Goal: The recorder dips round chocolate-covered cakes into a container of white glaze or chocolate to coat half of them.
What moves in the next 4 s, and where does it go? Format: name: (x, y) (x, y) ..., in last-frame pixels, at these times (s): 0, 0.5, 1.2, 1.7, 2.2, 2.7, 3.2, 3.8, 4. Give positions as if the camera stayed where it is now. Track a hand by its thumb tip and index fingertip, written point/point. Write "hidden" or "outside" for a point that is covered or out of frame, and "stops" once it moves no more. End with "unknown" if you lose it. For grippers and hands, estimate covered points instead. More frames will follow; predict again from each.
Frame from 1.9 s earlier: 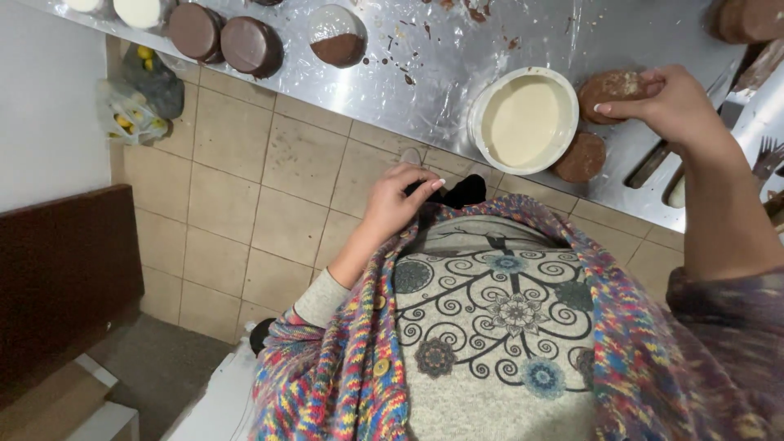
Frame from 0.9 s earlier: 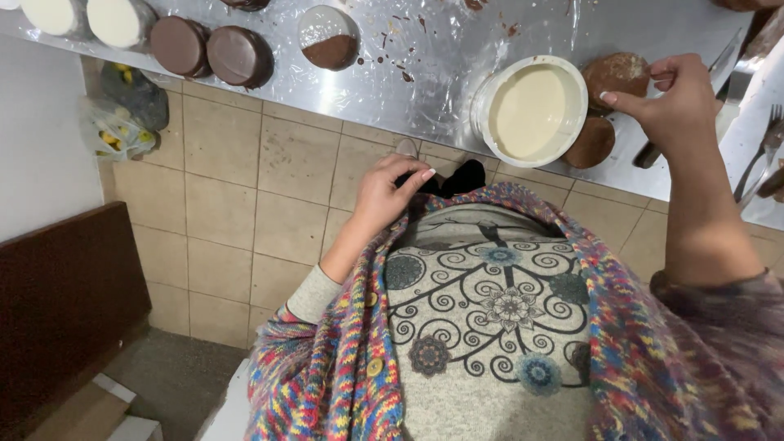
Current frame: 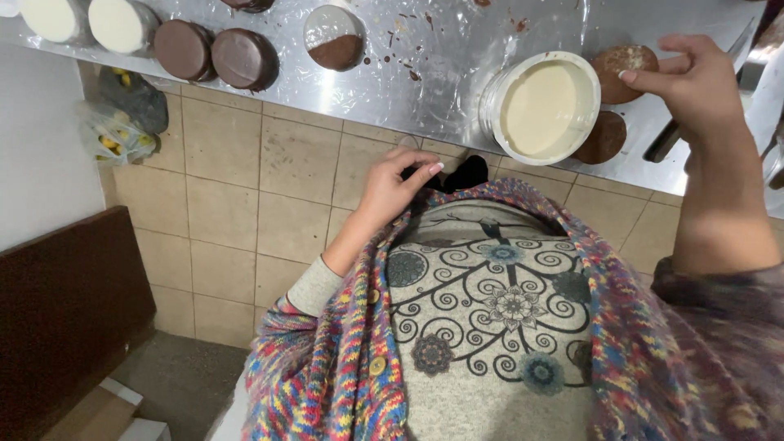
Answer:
round brown sandwich cake with crumbs on top: (625, 72) (653, 79) (545, 58) (552, 60) (576, 98) (544, 98) (540, 101) stops
plastic tub of white glaze: (540, 108) (504, 117) (491, 113) (497, 111) (505, 107) (518, 105) (535, 98) stops
left hand: (437, 167)/(434, 161) (455, 106)/(464, 86) (438, 98)/(444, 80) (443, 102)/(432, 69) (460, 119)/(456, 79) (473, 117)/(473, 77) stops
right hand: (631, 80)/(661, 51) (665, 85)/(685, 54) (543, 85)/(570, 53) (550, 85)/(576, 52) (592, 126)/(618, 92) (545, 114)/(569, 89) (542, 120)/(565, 97) stops

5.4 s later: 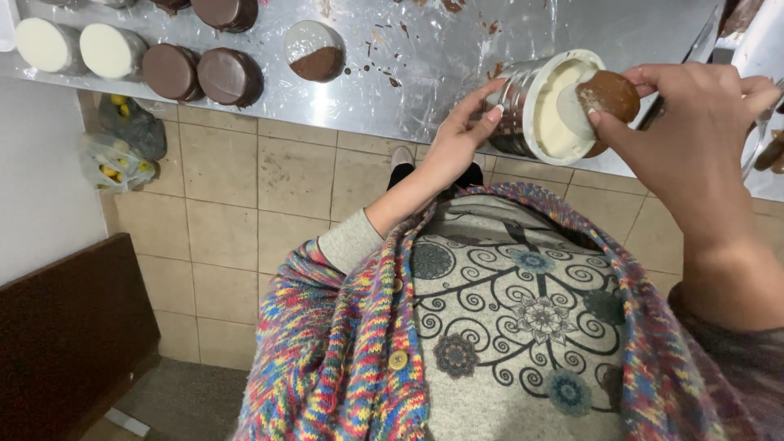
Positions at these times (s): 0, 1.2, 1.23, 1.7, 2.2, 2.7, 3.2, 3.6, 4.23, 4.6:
round brown sandwich cake with crumbs on top: (599, 103) (606, 102) (608, 98) (608, 98) (608, 95) (610, 98) (607, 107) (621, 110) (652, 109) (624, 111)
right hand: (619, 130)/(642, 105) (629, 129)/(652, 106) (628, 130)/(651, 108) (630, 126)/(652, 103) (623, 126)/(650, 100) (624, 126)/(647, 101) (631, 113)/(650, 87) (656, 106)/(647, 83) (705, 97)/(690, 72) (661, 104)/(648, 92)

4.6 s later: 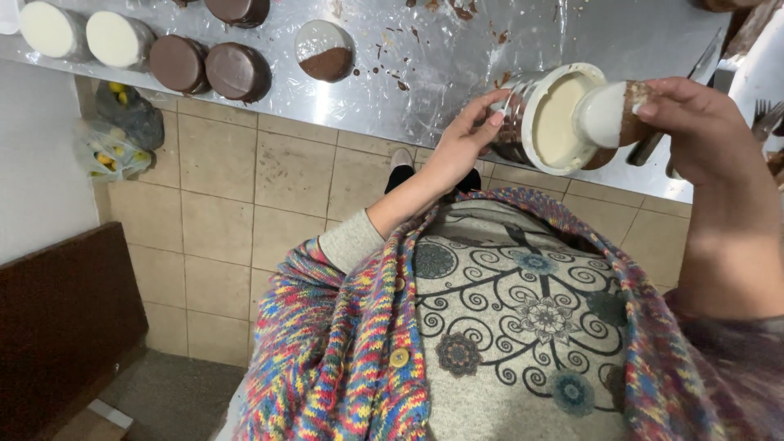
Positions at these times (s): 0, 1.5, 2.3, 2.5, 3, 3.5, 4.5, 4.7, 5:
round brown sandwich cake with crumbs on top: (616, 114) (635, 110) (676, 105) (681, 99) (662, 102) (624, 89) (410, 35) (416, 34) (417, 32)
plastic tub of white glaze: (552, 118) (552, 119) (550, 119) (548, 117) (549, 117) (551, 113) (588, 143) (596, 145) (597, 141)
left hand: (500, 116)/(508, 90) (499, 114)/(507, 90) (495, 114)/(504, 91) (492, 113)/(502, 90) (492, 114)/(500, 91) (492, 114)/(499, 89) (541, 141)/(547, 110) (545, 143)/(553, 113) (545, 144)/(554, 114)
right hand: (651, 107)/(640, 96) (675, 108)/(669, 90) (722, 104)/(695, 88) (728, 100)/(691, 87) (711, 98)/(673, 98) (680, 85)/(638, 78) (455, 25)/(458, 30) (462, 25)/(465, 27) (468, 28)/(471, 22)

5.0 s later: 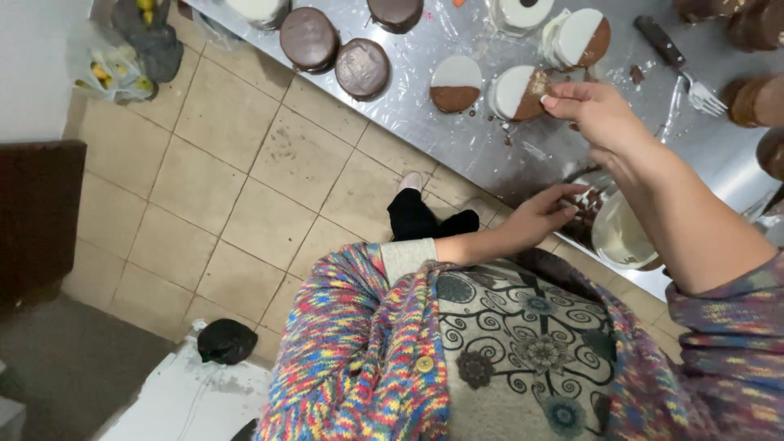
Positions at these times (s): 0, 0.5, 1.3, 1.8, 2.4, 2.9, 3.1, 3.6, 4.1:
round brown sandwich cake with crumbs on top: (519, 93) (553, 70) stops
plastic tub of white glaze: (620, 224) (622, 202) (627, 188) (609, 173) (627, 176) (625, 175) (629, 179) (639, 179) (652, 178)
round smooth brown sandwich cake: (772, 153) (772, 153) hidden hidden outside outside outside outside (734, 176)
left hand: (575, 214)/(588, 191) (565, 192)/(576, 172) (569, 166)/(576, 151) (560, 157)/(566, 145) (573, 158)/(579, 145) (572, 156)/(578, 144) (573, 159)/(577, 145) (582, 161)/(587, 142) (595, 161)/(601, 145)
right hand: (549, 100)/(548, 95) outside unknown

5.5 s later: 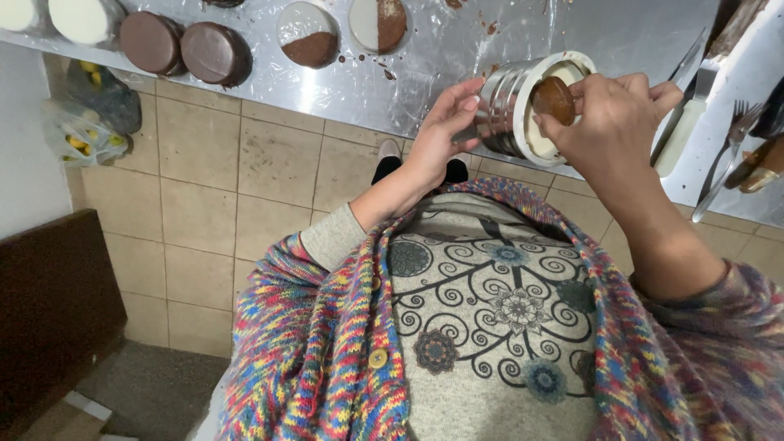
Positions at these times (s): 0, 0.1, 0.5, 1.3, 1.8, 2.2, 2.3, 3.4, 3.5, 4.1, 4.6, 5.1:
round smooth brown sandwich cake: (552, 100) (552, 101) (565, 104) (605, 109) (607, 115) (608, 112) (610, 115) (605, 114) (607, 113) (617, 113) (623, 112) (629, 113)
right hand: (560, 124)/(580, 107) (560, 124)/(580, 108) (580, 125)/(604, 105) (626, 117)/(642, 86) (628, 119)/(646, 86) (631, 117)/(647, 86) (632, 117)/(647, 86) (642, 108)/(635, 94) (641, 110)/(631, 100) (655, 110)/(638, 99) (662, 110)/(649, 97) (670, 111)/(647, 96)

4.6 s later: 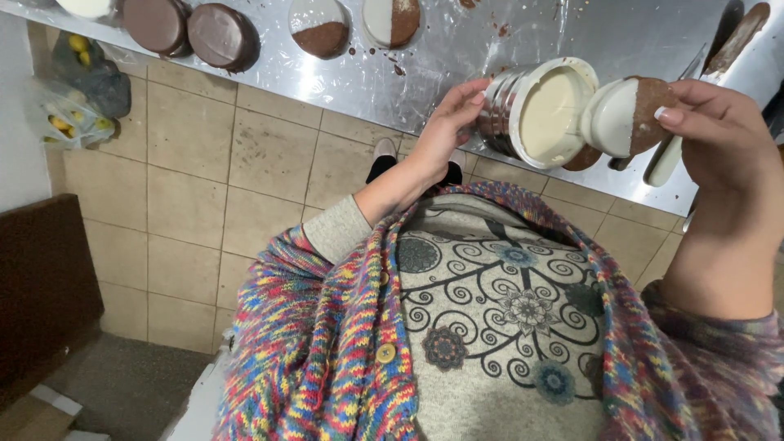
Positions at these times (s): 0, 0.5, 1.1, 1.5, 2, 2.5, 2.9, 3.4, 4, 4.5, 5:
round smooth brown sandwich cake: (630, 116) (636, 117) (616, 114) (610, 113) (614, 111) (616, 108) (605, 110) (603, 114) (606, 114) (599, 112) (599, 111)
right hand: (668, 116)/(656, 103) (678, 117)/(655, 102) (636, 123)/(649, 94) (637, 142)/(662, 116) (638, 142)/(664, 118) (625, 130)/(661, 107) (623, 121)/(644, 95) (624, 118)/(642, 85) (625, 118)/(644, 88) (593, 132)/(644, 87) (596, 131)/(646, 87)

